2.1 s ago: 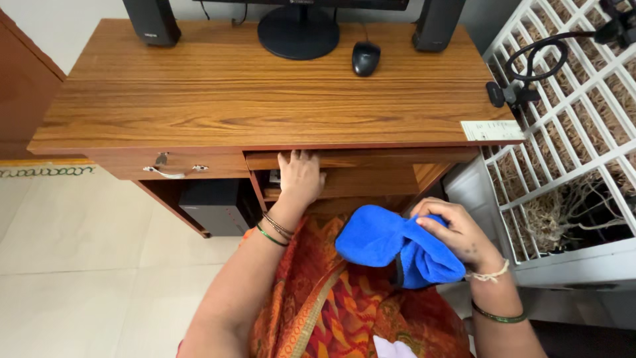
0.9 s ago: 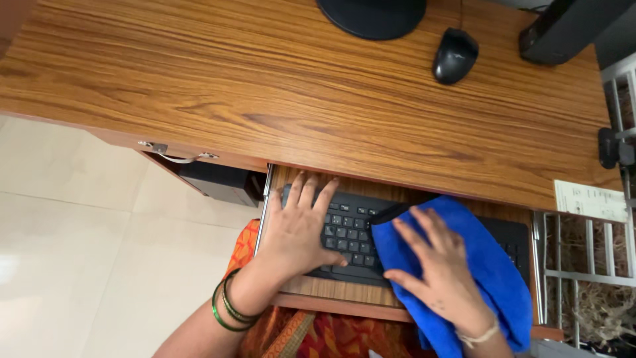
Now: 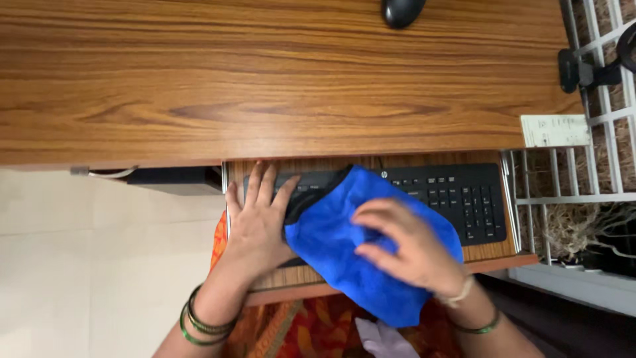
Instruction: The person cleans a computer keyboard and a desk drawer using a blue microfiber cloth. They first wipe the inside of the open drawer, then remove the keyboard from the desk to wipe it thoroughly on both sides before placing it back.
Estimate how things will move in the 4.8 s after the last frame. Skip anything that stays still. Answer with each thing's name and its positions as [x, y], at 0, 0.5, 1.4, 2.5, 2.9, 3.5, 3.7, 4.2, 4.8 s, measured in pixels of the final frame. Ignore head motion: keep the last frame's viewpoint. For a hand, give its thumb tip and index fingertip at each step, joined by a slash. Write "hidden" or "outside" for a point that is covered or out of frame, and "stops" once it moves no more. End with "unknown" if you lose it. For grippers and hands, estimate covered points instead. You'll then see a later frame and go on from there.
blue and grey microfiber cloth: [370, 244] [409, 302] outside [384, 255] [385, 240] [425, 261] [425, 263] [421, 270] [420, 276]
black computer keyboard: [376, 214] [376, 214] [376, 214] [376, 214] [377, 210] [374, 220] [367, 220] [375, 223] [350, 127]
left hand: [309, 243]/[297, 172] [391, 281]/[418, 259] [433, 332]/[434, 292] [314, 251]/[270, 181] [316, 254]/[270, 191] [313, 263]/[270, 193] [315, 290]/[318, 188] [324, 286]/[365, 196] [281, 212]/[329, 98]
right hand: [356, 253]/[355, 222] [410, 267]/[394, 230] outside [325, 199]/[324, 187] [318, 223]/[322, 189] [371, 224]/[376, 180] [389, 226]/[392, 186] [408, 217]/[410, 210] [451, 214]/[452, 205]

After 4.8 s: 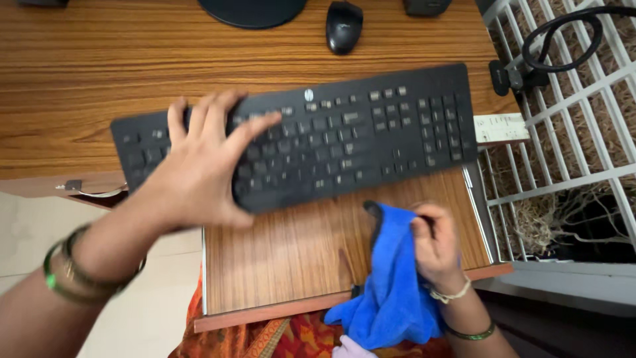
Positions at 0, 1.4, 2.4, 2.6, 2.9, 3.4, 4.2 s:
blue and grey microfiber cloth: [390, 283] [377, 274] [305, 245] [305, 248] [336, 254] [412, 246] [404, 243]
black computer keyboard: [303, 142] [300, 100] stops
left hand: [244, 221]/[275, 116] [296, 335]/[282, 254] [301, 322]/[267, 243] [301, 318]/[267, 243] [296, 309]/[269, 240] [363, 237]/[340, 181] [356, 237]/[341, 183]
right hand: [413, 220]/[415, 212] [336, 294]/[311, 259] [221, 213]/[207, 170] [229, 217]/[213, 176] [279, 215]/[273, 172] [388, 199]/[396, 162] [380, 159]/[388, 138]

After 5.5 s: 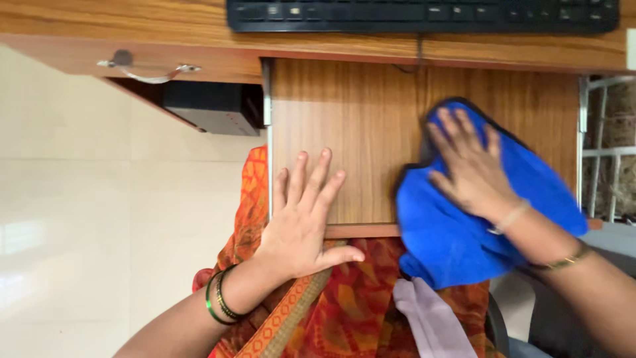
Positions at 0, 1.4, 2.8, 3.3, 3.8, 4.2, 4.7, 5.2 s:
blue and grey microfiber cloth: [477, 199] [532, 236] [509, 162] [499, 190] [451, 174] [519, 170] [484, 179] [404, 194]
left hand: [361, 257]/[335, 169] [337, 202]/[306, 142] [337, 211]/[333, 163] [373, 208]/[363, 150] [380, 210]/[359, 143] [379, 209]/[362, 144] [387, 217]/[361, 151] [335, 266]/[302, 205]
right hand: [429, 177]/[435, 125] [527, 214]/[516, 195] [422, 122]/[424, 83] [510, 156]/[495, 126] [379, 169]/[375, 122] [501, 102]/[521, 70] [408, 153]/[434, 103] [316, 207]/[298, 187]

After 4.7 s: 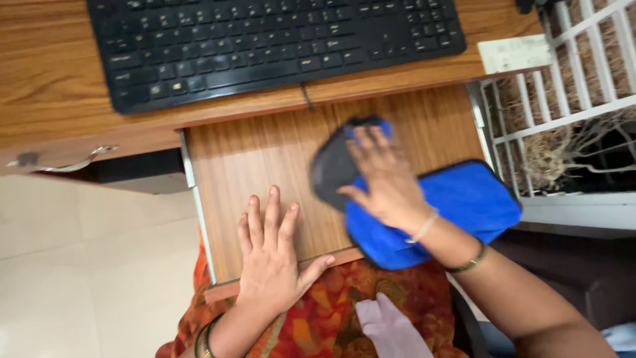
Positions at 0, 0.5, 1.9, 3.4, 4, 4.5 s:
blue and grey microfiber cloth: [412, 204] [337, 238] [403, 210] [346, 163] [437, 157] [416, 104]
black computer keyboard: [283, 42] [283, 42] [283, 42] [283, 42] [294, 47] [294, 51]
left hand: [330, 259]/[290, 203] [279, 327]/[231, 275] [341, 221]/[299, 168] unknown
right hand: [342, 191]/[354, 142] [259, 265]/[237, 249] [323, 212]/[307, 184] [277, 108]/[249, 74] [492, 55]/[487, 32] outside

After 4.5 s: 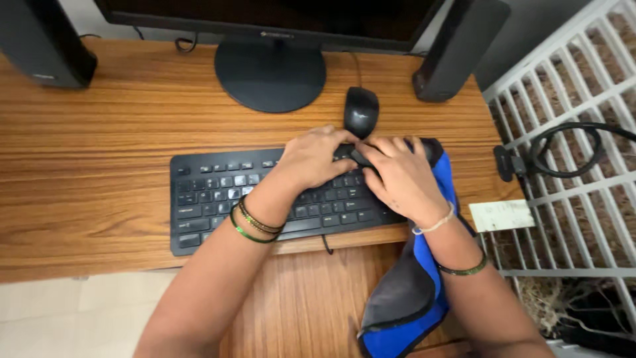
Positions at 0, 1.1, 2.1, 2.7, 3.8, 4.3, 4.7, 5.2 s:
blue and grey microfiber cloth: [417, 259] [411, 259] [411, 258] [408, 265] [404, 268] [394, 267] [417, 269] [411, 264]
left hand: [354, 168]/[355, 141] [359, 179]/[349, 142] [361, 179]/[351, 141] [358, 182]/[348, 122] [313, 112]/[320, 102] [323, 105]/[321, 100] [338, 139]/[333, 131] [342, 145]/[335, 146]
right hand: [374, 166]/[367, 146] [374, 158]/[370, 144] [356, 156]/[360, 152] [349, 145]/[353, 137] [330, 164]/[332, 161] [313, 156]/[311, 147] [374, 168]/[367, 164] [384, 153]/[380, 150]

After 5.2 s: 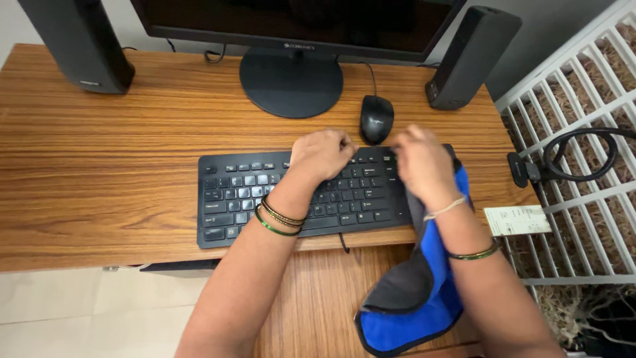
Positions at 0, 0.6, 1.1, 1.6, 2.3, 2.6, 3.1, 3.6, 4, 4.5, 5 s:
blue and grey microfiber cloth: [422, 259] [431, 259] [416, 260] [426, 255] [435, 253] [446, 252] [439, 250] [443, 259] [437, 248] [443, 262] [448, 257]
left hand: [356, 146]/[348, 147] [357, 146]/[349, 148] [354, 146]/[347, 147] [352, 145]/[348, 146] [363, 164]/[355, 145] [406, 220]/[392, 179] [404, 217]/[395, 181] stops
right hand: [396, 153]/[391, 150] [398, 160]/[396, 158] [376, 159]/[370, 146] [402, 162]/[416, 139] [436, 164]/[451, 143] [433, 173]/[433, 148] [422, 172]/[421, 150] [422, 199]/[422, 175] [418, 161]/[426, 135] [429, 181]/[435, 155] [458, 164]/[459, 151]

